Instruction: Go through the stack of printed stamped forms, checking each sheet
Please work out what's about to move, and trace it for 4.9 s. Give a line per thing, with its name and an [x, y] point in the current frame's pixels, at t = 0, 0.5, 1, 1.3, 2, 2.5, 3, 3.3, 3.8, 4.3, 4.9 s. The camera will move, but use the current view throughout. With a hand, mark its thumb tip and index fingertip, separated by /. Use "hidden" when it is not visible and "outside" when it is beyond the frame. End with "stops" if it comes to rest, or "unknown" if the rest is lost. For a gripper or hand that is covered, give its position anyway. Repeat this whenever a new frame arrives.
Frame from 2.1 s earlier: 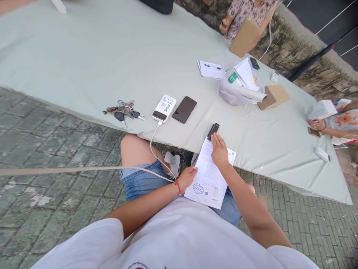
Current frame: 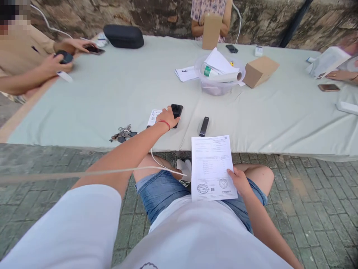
stack of printed stamped forms: [213, 167] [213, 168] [212, 168] [213, 168] [238, 152] [223, 164] [229, 164] [234, 164] [232, 161] [243, 160] [231, 161]

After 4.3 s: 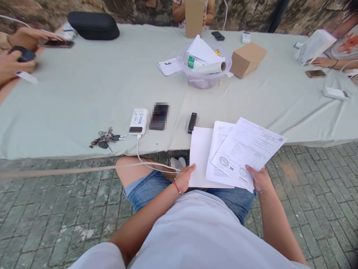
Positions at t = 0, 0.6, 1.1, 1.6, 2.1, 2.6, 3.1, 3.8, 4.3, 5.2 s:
stack of printed stamped forms: [234, 154] [222, 157] [222, 157] [231, 155] [220, 160] [221, 160] [219, 160] [221, 159] [217, 160] [222, 156]
left hand: [197, 164]/[199, 166] [197, 166]/[201, 165] [199, 169]/[201, 166] [199, 169]/[200, 168] [198, 166]/[201, 167] [198, 166]/[202, 167] [203, 171]/[202, 166] [196, 164]/[198, 164] [196, 164]/[198, 164] [213, 169]/[209, 161]
right hand: [244, 166]/[247, 157] [234, 164]/[234, 159] [233, 164]/[232, 160] [245, 163]/[247, 158] [232, 165]/[232, 162] [232, 166]/[232, 163] [231, 166]/[230, 163] [235, 165]/[234, 162] [239, 164]/[238, 164] [234, 164]/[230, 161]

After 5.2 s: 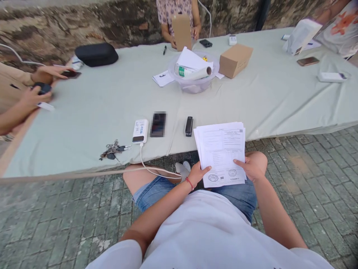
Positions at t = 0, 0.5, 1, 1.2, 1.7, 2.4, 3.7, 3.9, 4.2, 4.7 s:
stack of printed stamped forms: [222, 154] [232, 113] [223, 121] [230, 123] [216, 140] [215, 156] [216, 158] stops
left hand: [214, 167]/[210, 161] [209, 126]/[204, 113] [210, 133]/[205, 125] [212, 135]/[208, 131] [211, 145]/[210, 145] [204, 153]/[209, 156] [206, 156]/[209, 157] [206, 156]/[210, 158] [203, 155]/[209, 157] [198, 152]/[200, 158]
right hand: [233, 160]/[231, 158] [235, 127]/[236, 117] [225, 128]/[226, 114] [226, 127]/[226, 117] [235, 138]/[232, 135] [239, 160]/[235, 162] [232, 154]/[233, 149] [233, 152]/[234, 149] [237, 152]/[235, 156] [236, 154]/[234, 157]

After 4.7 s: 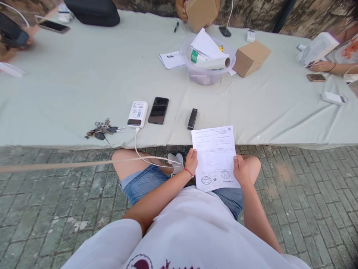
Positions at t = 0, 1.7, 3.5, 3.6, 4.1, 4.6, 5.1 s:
stack of printed stamped forms: [215, 158] [210, 152] hidden [206, 158] [206, 157] [207, 161] [211, 159]
right hand: [235, 156]/[231, 158] [226, 147]/[223, 149] [201, 132]/[192, 120] [202, 133]/[193, 121] [202, 135]/[193, 124] [225, 138]/[226, 132] [224, 166]/[223, 161]

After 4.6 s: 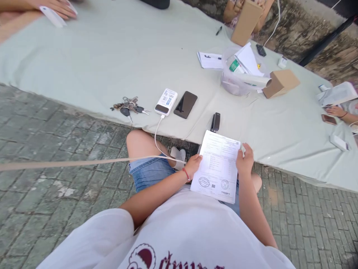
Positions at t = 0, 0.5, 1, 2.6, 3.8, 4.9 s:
stack of printed stamped forms: [217, 166] [220, 165] [222, 163] [238, 165] [236, 165] [221, 163]
left hand: [206, 155]/[205, 160] [208, 158]/[209, 159] [204, 171]/[202, 168] [201, 165]/[202, 164] [201, 166]/[201, 164] [203, 170]/[204, 165]
right hand: [239, 150]/[241, 144] [231, 176]/[230, 171] [231, 175]/[232, 169] [245, 182]/[249, 176] [247, 184]/[251, 177] [234, 177]/[234, 174]

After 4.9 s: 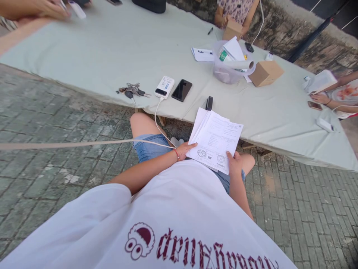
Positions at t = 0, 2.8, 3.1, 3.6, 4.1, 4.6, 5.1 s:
stack of printed stamped forms: [215, 140] [249, 107] [229, 129] [221, 142] [218, 144] [217, 143] [216, 140]
left hand: [199, 145]/[200, 144] [224, 114]/[221, 116] [221, 130]/[222, 132] [210, 129]/[209, 132] [208, 128]/[208, 131] [207, 128]/[206, 130] [205, 125]/[205, 127]
right hand: [228, 152]/[228, 151] [237, 122]/[240, 116] [242, 134]/[239, 135] [237, 146]/[234, 150] [234, 147]/[231, 148] [233, 145]/[231, 146] [231, 140]/[230, 142]

